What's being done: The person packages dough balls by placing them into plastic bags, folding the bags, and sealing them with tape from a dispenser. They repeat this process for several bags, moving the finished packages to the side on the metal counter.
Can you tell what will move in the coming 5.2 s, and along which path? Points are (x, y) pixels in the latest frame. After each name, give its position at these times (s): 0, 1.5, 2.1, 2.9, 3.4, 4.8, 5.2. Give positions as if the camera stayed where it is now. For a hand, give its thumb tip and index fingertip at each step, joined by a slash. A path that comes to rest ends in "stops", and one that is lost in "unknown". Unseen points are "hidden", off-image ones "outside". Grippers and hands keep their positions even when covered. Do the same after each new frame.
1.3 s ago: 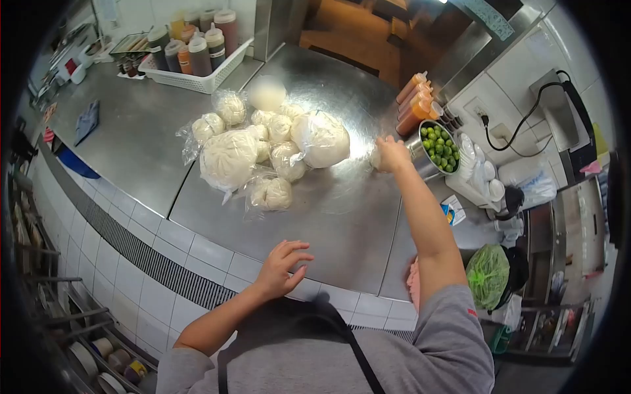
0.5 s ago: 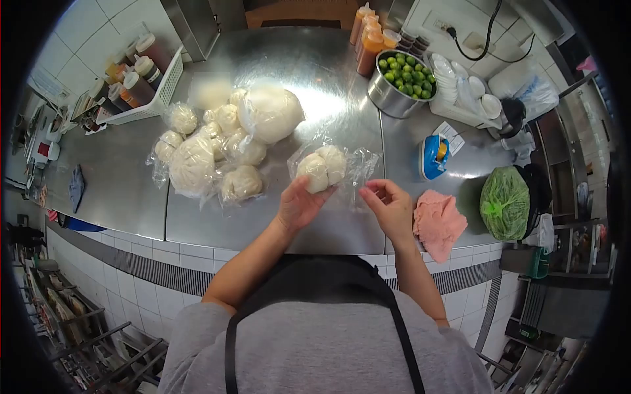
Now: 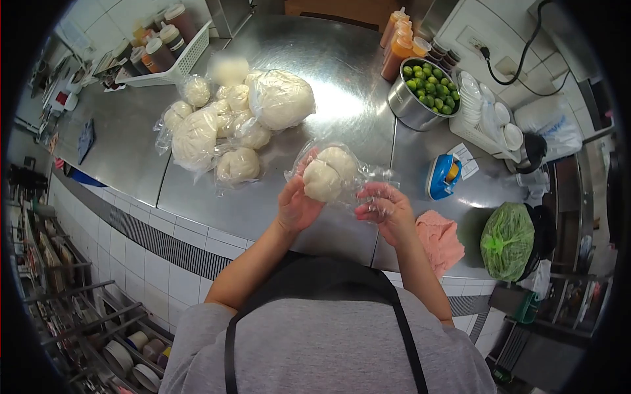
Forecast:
clear bag with two dough balls: (330, 172) (339, 187) (334, 186) (332, 200) (341, 193) (346, 158) (322, 153)
left hand: (292, 174)/(319, 149) (304, 174)/(329, 174) (316, 200)/(324, 166) (317, 215)/(324, 185) (318, 188)/(322, 174) (326, 183)/(322, 180) (328, 199)/(323, 197)
right hand: (374, 199)/(365, 188) (368, 193)/(350, 199) (351, 200)/(347, 175) (352, 205)/(342, 189) (364, 204)/(351, 181) (339, 191)/(355, 161) (323, 180)/(333, 158)

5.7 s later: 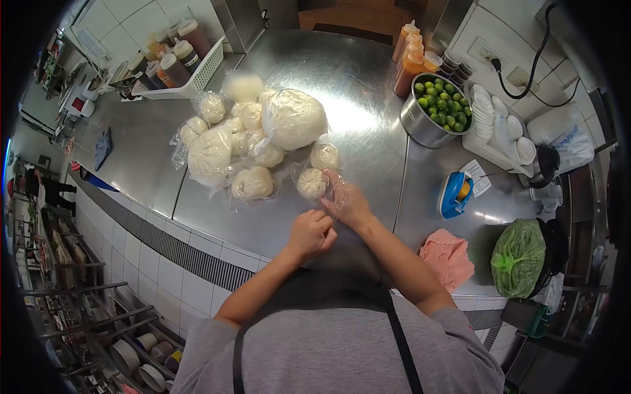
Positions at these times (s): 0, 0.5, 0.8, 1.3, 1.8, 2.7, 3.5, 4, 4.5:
clear bag with two dough balls: (317, 170) (338, 184) (360, 182) (346, 170) (355, 185) (355, 203) (345, 164) (343, 168) (343, 172)
left hand: (333, 229)/(328, 230) (364, 232)/(350, 234) (348, 231)/(336, 233) (369, 240)/(359, 241) (353, 186)/(357, 168) (331, 203)/(334, 180) (325, 191)/(329, 188) (314, 188)/(314, 186) (308, 196)/(311, 189)
right hand: (319, 198)/(325, 170) (322, 213)/(338, 180) (344, 210)/(357, 181) (328, 190)/(350, 156) (358, 250)/(358, 229) (412, 212)/(413, 208) (382, 198)/(376, 193) (381, 190)/(381, 183) (374, 200)/(373, 193)

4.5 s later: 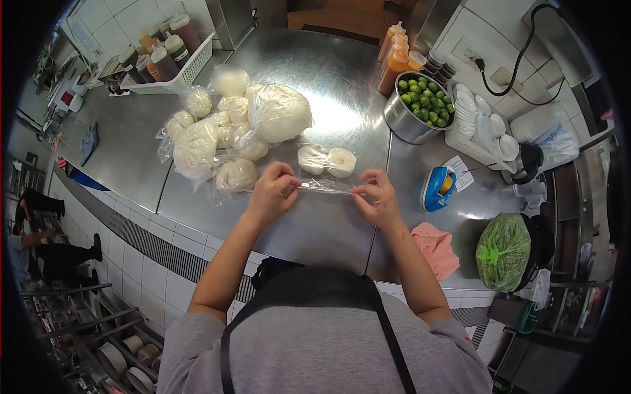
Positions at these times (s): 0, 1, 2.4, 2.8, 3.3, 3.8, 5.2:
clear bag with two dough balls: (326, 164) (327, 174) (334, 175) (341, 176) (339, 175) hidden (328, 173)
blue tape dispenser: (438, 188) (438, 188) (438, 188) (438, 188) (415, 159) (413, 158) (405, 158)
left hand: (292, 188)/(295, 181) (302, 158)/(300, 168) (342, 192)/(328, 153) stops
right hand: (358, 192)/(356, 184) (350, 171)/(359, 167) (341, 173)/(341, 165) (451, 208)/(448, 207) (408, 171)/(413, 174) (421, 162)/(419, 165) (339, 164)/(331, 154)

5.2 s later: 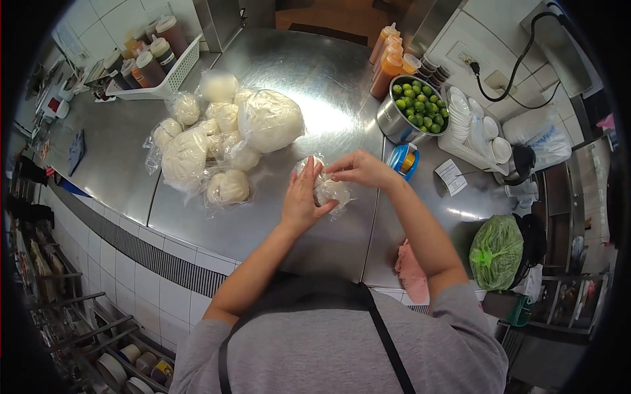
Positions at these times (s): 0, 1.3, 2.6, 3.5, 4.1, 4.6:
clear bag with two dough balls: (324, 186) (348, 125) stops
clear bag with two dough balls: (228, 187) (231, 186) (305, 211) (331, 200) (319, 202) (293, 192)
left hand: (336, 204)/(309, 157) (242, 204)/(233, 177) (268, 185)/(300, 174) (312, 202)/(314, 194) (330, 237)/(311, 239) (312, 241)/(304, 244)
right hand: (334, 174)/(325, 163) (326, 183)/(325, 177) (334, 225)/(325, 221) (356, 204)/(346, 194) (337, 240)/(334, 207) (292, 225)/(300, 188)

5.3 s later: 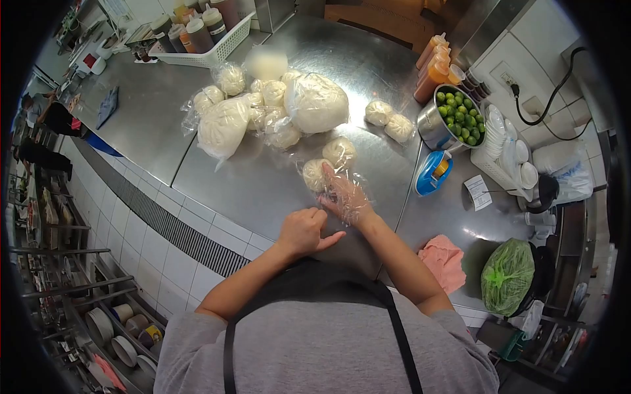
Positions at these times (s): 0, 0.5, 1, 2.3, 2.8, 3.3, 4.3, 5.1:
clear bag with two dough balls: (328, 165) (313, 167) (308, 160) (364, 167) (357, 176) (361, 170) (357, 171) (346, 172)
left hand: (332, 225)/(320, 227) (343, 225)/(334, 225) (352, 204)/(351, 201) (357, 133)/(338, 143) (334, 209)/(335, 201) (328, 171)/(331, 160) (334, 152)/(333, 157) (324, 151)/(316, 157)
right hand: (317, 199)/(325, 164) (295, 185)/(306, 154) (324, 236)/(321, 219) (383, 166)/(385, 154) (379, 216)/(377, 207) (392, 192)/(391, 189) (384, 181)/(380, 184) (359, 167)/(370, 169)

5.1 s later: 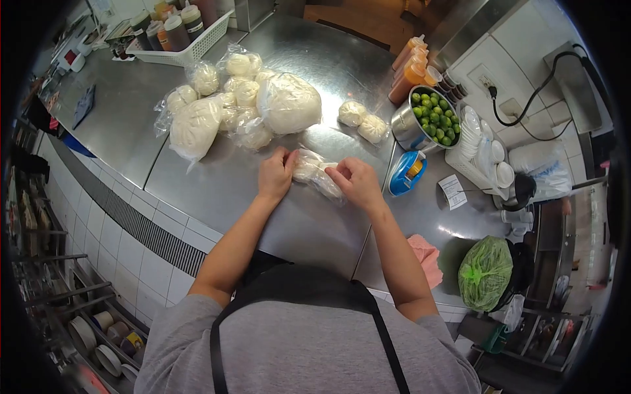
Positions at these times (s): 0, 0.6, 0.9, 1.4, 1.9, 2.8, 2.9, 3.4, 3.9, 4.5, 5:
clear bag with two dough balls: (318, 173) (323, 176) (324, 173) (328, 175) (328, 174) (324, 174) (322, 176) (321, 178) (364, 142) (377, 147) (377, 147)
clear bag with two dough balls: (254, 134) (254, 134) (254, 134) (254, 134) (254, 134) (254, 134) (254, 134) (254, 134) (254, 134) (273, 221) (309, 181)
left hand: (296, 152)/(288, 158) (314, 170)/(302, 149) (333, 184)/(309, 150) (331, 188)/(312, 153) (331, 188)/(311, 153) (331, 190)/(308, 151) (331, 191)/(307, 151) (328, 195)/(306, 154) (251, 130)/(217, 119) (284, 182)/(269, 186) (353, 212)/(347, 205)
right hand: (332, 168)/(343, 170) (325, 169)/(332, 176) (372, 171)/(370, 172) (419, 177)/(417, 178) (399, 190)/(397, 190) (328, 161)/(336, 160) (319, 166)/(329, 161) (321, 179)/(328, 169) (363, 164)/(370, 148) (293, 219)/(291, 208) (321, 211)/(320, 195)

